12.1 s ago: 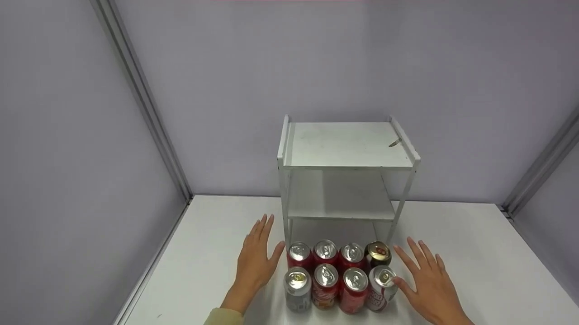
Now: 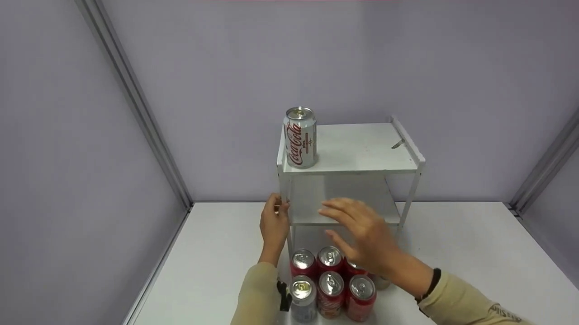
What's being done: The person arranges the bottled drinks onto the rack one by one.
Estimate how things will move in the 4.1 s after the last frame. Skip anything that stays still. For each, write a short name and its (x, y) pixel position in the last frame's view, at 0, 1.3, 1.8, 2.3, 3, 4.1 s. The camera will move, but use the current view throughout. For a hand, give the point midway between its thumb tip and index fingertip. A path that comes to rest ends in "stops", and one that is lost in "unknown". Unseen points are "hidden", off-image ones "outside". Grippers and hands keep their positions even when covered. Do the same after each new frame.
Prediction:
red Coca-Cola can with yellow-black band: (361, 299) (361, 299) (358, 298) (359, 298) (359, 296) (359, 241)
right hand: (322, 220) (350, 291) (345, 297) (347, 299) (350, 295) (347, 234)

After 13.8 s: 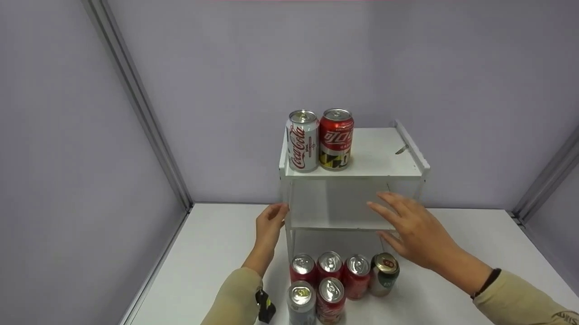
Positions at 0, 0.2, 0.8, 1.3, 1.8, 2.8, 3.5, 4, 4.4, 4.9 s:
green and white can with gold top: (384, 274) (384, 274) (384, 274) (383, 275) (381, 275) (385, 276) (391, 259) (391, 226) (395, 193) (379, 154)
right hand: (372, 220) (374, 244) (379, 272) (380, 266) (373, 274) (380, 272) (382, 254) (385, 220) (387, 180) (369, 140)

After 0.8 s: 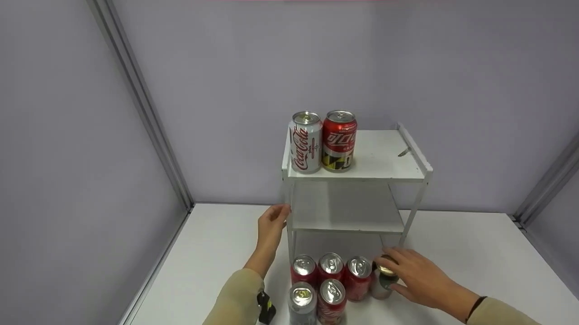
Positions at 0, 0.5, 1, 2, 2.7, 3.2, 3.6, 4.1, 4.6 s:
green and white can with gold top: (384, 277) (384, 277) (383, 278) (387, 278) (394, 261) (394, 228) (399, 195) (384, 156) (378, 147)
right hand: (381, 275) (382, 269) (374, 276) (382, 274) (384, 256) (387, 223) (390, 182) (373, 142) (367, 132)

